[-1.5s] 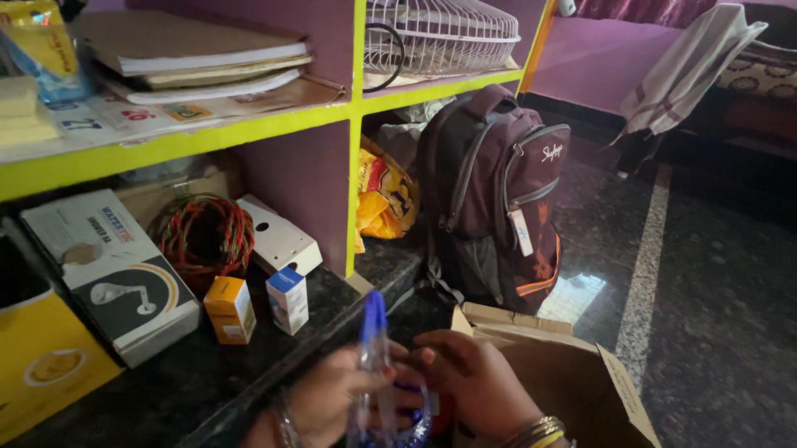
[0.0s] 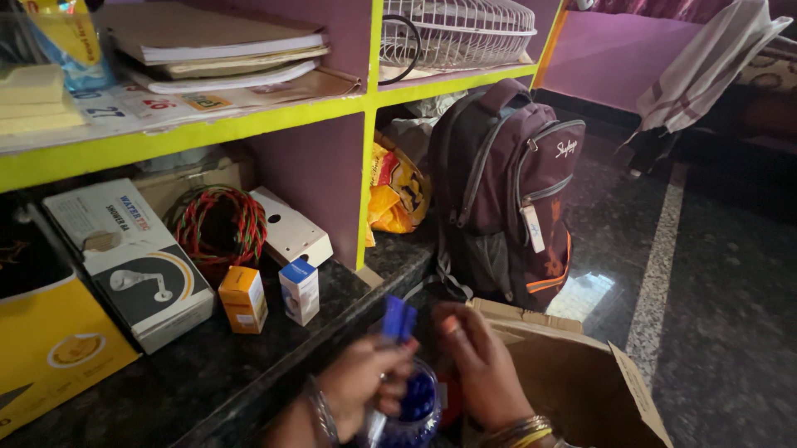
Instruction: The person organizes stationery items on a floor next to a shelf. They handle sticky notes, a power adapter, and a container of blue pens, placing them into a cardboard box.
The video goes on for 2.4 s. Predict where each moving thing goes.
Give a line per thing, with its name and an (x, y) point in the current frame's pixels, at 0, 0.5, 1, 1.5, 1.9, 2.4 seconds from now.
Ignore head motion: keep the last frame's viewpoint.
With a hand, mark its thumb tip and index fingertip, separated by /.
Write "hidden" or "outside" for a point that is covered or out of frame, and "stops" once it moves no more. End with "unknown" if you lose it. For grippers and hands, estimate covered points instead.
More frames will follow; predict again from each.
bunch of blue pens: (390, 358) (365, 361) (372, 362) (383, 347) (428, 358) (425, 350)
blue pen: hidden hidden hidden (437, 385) (453, 370) (453, 343)
left hand: (410, 344)/(404, 352) (384, 364)/(382, 360) (391, 370)/(389, 366) (420, 364)/(421, 349) (463, 392)/(444, 369) (460, 379)/(462, 368)
right hand: (445, 333)/(435, 320) (403, 402)/(398, 396) (391, 413)/(400, 407) (452, 363)/(439, 349) (465, 346)/(462, 343) (466, 318)/(460, 311)

